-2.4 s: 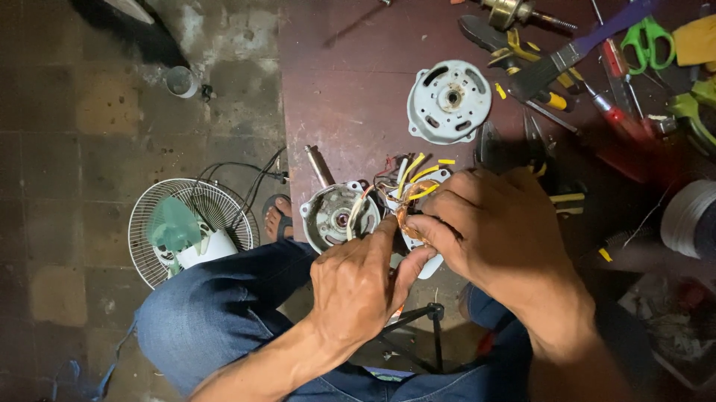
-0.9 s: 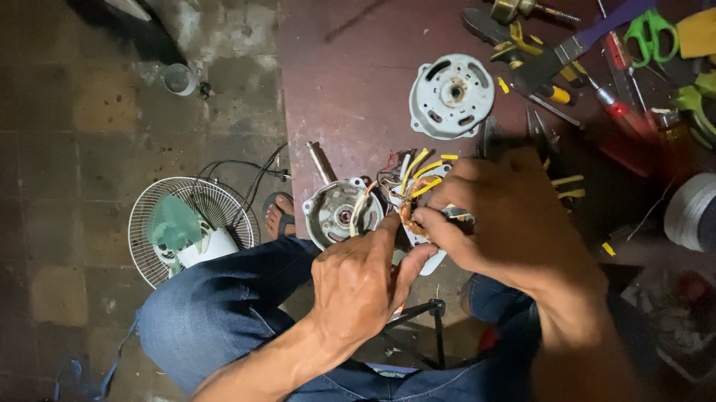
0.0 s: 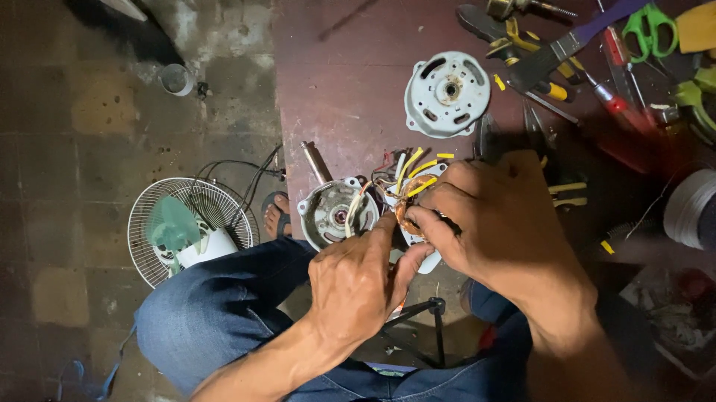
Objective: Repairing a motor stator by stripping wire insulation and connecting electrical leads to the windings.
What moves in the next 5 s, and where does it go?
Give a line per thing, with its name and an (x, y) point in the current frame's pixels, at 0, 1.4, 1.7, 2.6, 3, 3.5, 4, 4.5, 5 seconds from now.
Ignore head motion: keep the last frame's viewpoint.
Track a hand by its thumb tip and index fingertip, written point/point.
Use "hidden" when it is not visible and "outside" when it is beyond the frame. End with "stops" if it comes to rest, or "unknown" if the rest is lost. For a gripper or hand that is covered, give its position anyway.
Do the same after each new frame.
yellow utility knife: (450, 223) (432, 216) (446, 219) hidden hidden hidden hidden hidden (558, 143)
left hand: (426, 250)/(392, 210) (415, 250)/(391, 209) (418, 250)/(389, 210) (425, 250)/(391, 215) (424, 250)/(393, 209) (424, 251)/(394, 208) (426, 250)/(394, 209) (427, 251)/(396, 210) (422, 257)/(394, 234)
right hand: (415, 208)/(438, 221) (398, 209)/(433, 207) (399, 219)/(431, 211) (426, 217)/(434, 213) (425, 217)/(432, 213) (423, 218)/(435, 227) (423, 219)/(431, 221) (421, 216)/(435, 220) (544, 156)/(543, 160)

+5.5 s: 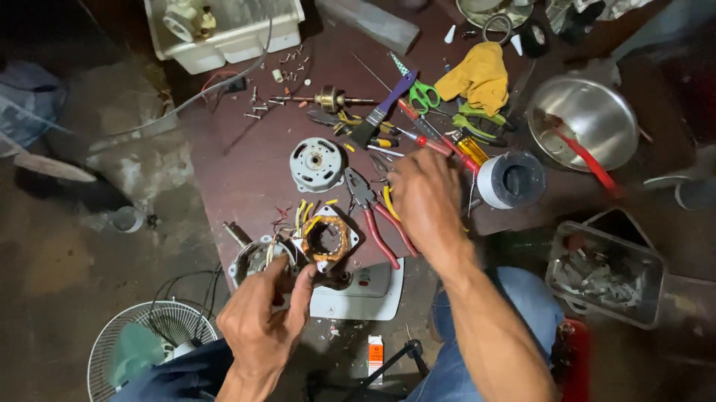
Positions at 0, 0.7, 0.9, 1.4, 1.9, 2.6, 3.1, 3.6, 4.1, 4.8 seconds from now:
grey-handled scissors: hidden (407, 184) (407, 184) (407, 184) (408, 187) (360, 240) (351, 240) (354, 243) (354, 243) (361, 240)
left hand: (312, 273)/(287, 261) (343, 286)/(288, 247) (344, 278)/(291, 242) (341, 273)/(291, 240) (326, 269)/(290, 241) (318, 256)/(277, 246) stops
right hand: (396, 180)/(393, 171) (410, 197)/(415, 198) (424, 206)/(419, 191) (411, 193)/(418, 190) (428, 207)/(429, 203) (382, 247)/(376, 236) (372, 243)/(362, 236) (373, 249)/(362, 240) (375, 248)/(366, 241) (384, 246)/(375, 231)

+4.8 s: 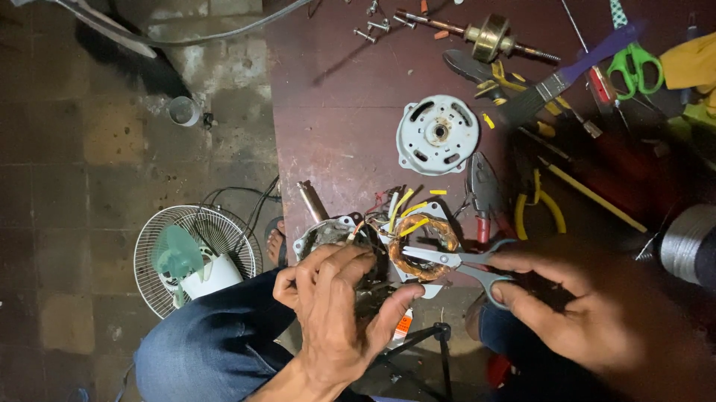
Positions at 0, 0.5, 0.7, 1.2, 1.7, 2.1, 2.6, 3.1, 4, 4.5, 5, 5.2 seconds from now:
yellow utility knife: (592, 194) (592, 194) (592, 194) (592, 194) (577, 181) (557, 216) (489, 249) (470, 253) (453, 255) stops
grey-handled scissors: (464, 262) (566, 177) (551, 192) (550, 199) stops
left hand: (418, 289)/(370, 262) (417, 293)/(373, 266) (417, 293)/(381, 266) (419, 296)/(385, 270) (423, 310)/(394, 275) (425, 312)/(402, 263) (426, 304)/(400, 264) (424, 301)/(400, 263) (420, 303)/(394, 263) stops
right hand: (503, 291)/(492, 261) (562, 212)/(571, 191) (558, 223)/(578, 235) (598, 204)/(578, 170) (594, 189)/(575, 191) (563, 236)/(555, 204) (487, 271)/(477, 244) (454, 272)/(459, 251) (450, 270)/(451, 255) stops

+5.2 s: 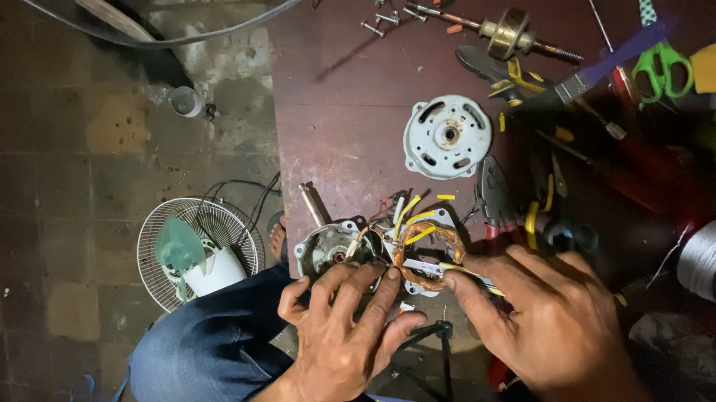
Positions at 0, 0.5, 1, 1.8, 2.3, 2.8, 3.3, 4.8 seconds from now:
left hand: (422, 315)/(394, 272) (421, 316)/(395, 271) (419, 308)/(383, 267) (424, 312)/(394, 269) (425, 312)/(395, 269) (432, 323)/(406, 266) (432, 332)/(404, 262) (429, 325)/(401, 266)

